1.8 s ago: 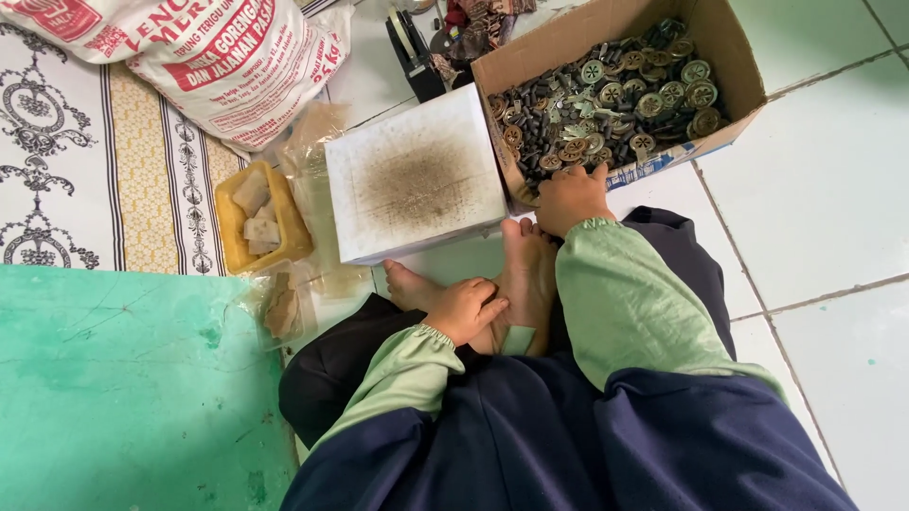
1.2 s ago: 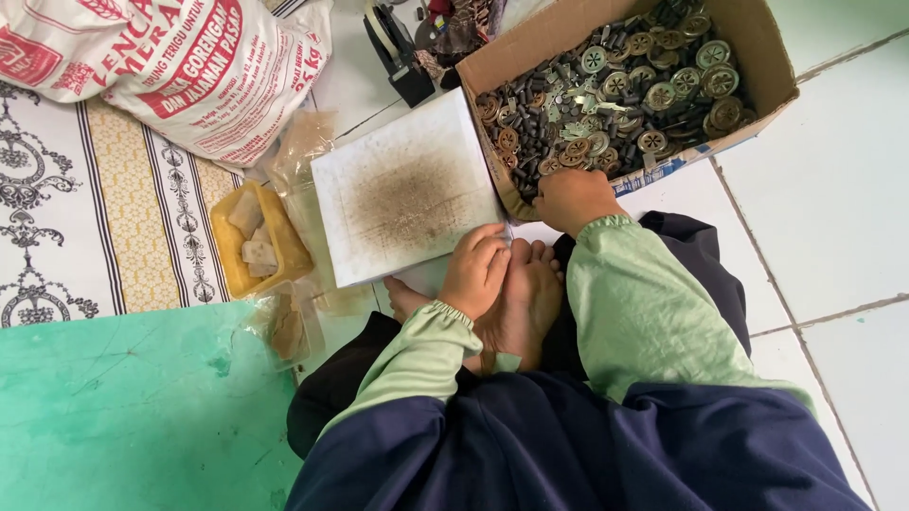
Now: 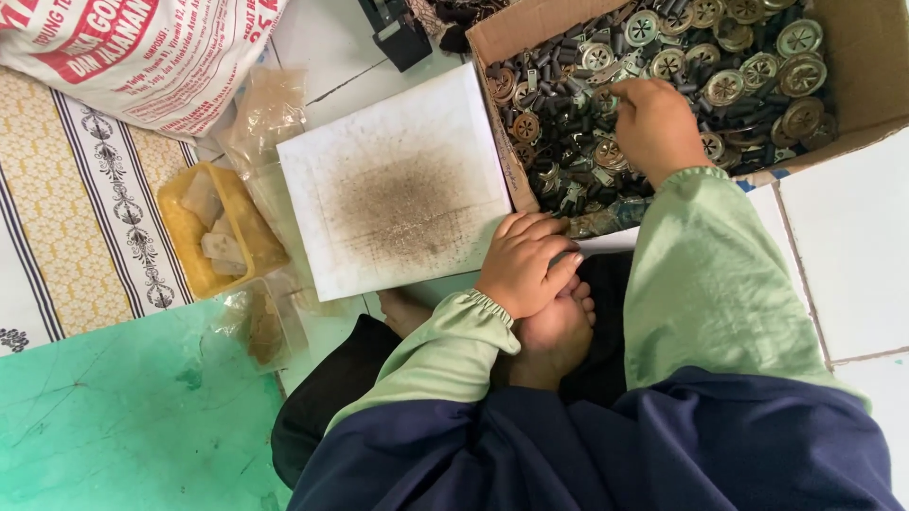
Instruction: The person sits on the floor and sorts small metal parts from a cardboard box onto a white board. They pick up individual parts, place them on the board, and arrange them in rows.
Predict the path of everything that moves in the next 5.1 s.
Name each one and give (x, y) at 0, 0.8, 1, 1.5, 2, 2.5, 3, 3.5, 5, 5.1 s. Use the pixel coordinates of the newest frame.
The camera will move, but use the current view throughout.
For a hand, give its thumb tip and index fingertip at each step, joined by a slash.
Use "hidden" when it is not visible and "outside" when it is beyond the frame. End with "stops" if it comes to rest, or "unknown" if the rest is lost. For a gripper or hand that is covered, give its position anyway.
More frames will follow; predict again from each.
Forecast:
round slotted metal disc: hidden hidden hidden hidden (451, 189) (425, 191) stops
left hand: (579, 257)/(573, 247) (578, 264)/(571, 246) (578, 263)/(575, 246) (529, 295)/(535, 279) (429, 255)/(417, 233) (441, 233)/(420, 200) (445, 236)/(426, 200) (449, 239)/(431, 205) stops
right hand: (630, 104)/(611, 88) (612, 161)/(611, 158) (610, 162)/(608, 157) (606, 166)/(611, 155) (463, 192)/(461, 181) (438, 186)/(429, 170) (447, 203)/(436, 185) stops

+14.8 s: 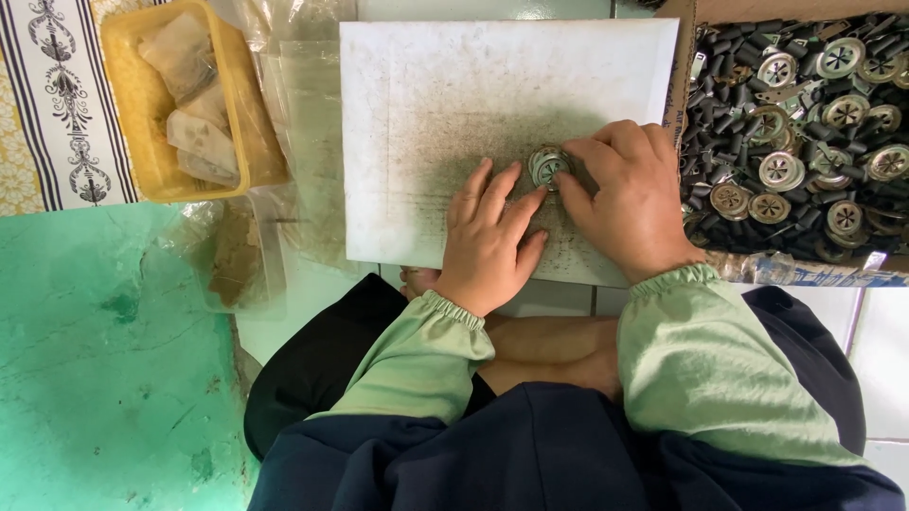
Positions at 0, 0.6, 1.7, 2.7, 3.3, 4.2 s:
round slotted metal disc: (548, 170) (544, 181) (536, 194) stops
left hand: (542, 230)/(542, 191) (542, 230)/(543, 199) (682, 256)/(710, 223) (680, 257)/(693, 218) (716, 224)/(716, 191) (520, 280)/(525, 242)
right hand: (563, 172)/(569, 146) (564, 191)/(569, 167) (711, 187)/(720, 164) (776, 177)/(779, 151) (759, 155)/(763, 144) (547, 233)/(545, 207)

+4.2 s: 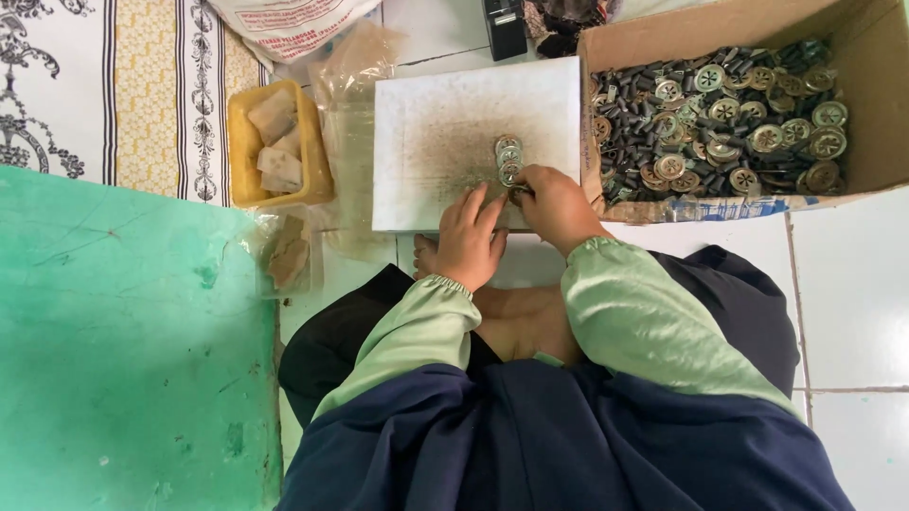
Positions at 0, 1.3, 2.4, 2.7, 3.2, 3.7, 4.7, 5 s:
round slotted metal disc: hidden hidden (511, 188) (561, 165) (515, 200) stops
left hand: (503, 228)/(502, 196) (651, 196)/(650, 176) (516, 231)/(522, 218) (485, 232)/(484, 215) (514, 242)/(511, 213) (599, 226)/(611, 205) (633, 201)/(627, 191) (632, 199)/(627, 190)
right hand: (522, 197)/(519, 180) (702, 87)/(692, 65) (513, 193)/(505, 177) (570, 166)/(564, 145) (519, 205)/(513, 188) (688, 118)/(707, 99) (730, 128)/(721, 109) (797, 134)/(801, 96)

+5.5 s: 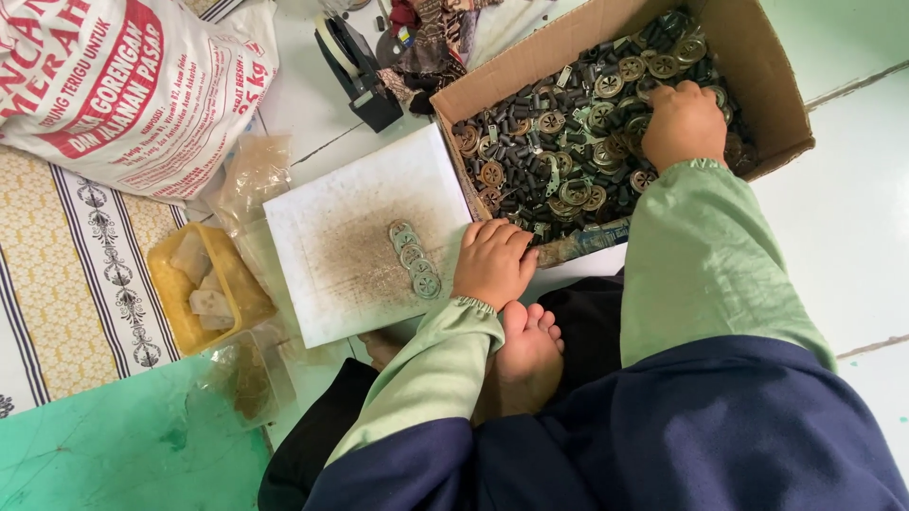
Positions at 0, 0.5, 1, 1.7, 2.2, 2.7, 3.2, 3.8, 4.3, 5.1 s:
round slotted metal disc: hidden (630, 107) (545, 125) (429, 212) (418, 219) stops
round slotted metal disc: hidden hidden hidden hidden hidden hidden hidden (433, 205) (425, 231) (427, 233)
left hand: (534, 249)/(528, 241) (532, 245)/(523, 243) (528, 244)/(522, 240) (416, 279)/(418, 270) (425, 258)/(417, 239) (515, 265)/(506, 235) (534, 258)/(531, 241) (423, 291)/(423, 274) (409, 271)/(395, 247) (419, 271)/(407, 246)
right hand: (677, 128)/(654, 94) (634, 110)/(634, 103) (546, 125)/(557, 124) (431, 210)/(436, 205) (428, 207)/(428, 198) (617, 166)/(620, 160) (598, 166)/(599, 159) (449, 205)/(436, 194) (435, 231)/(425, 219) (431, 234)/(423, 221)

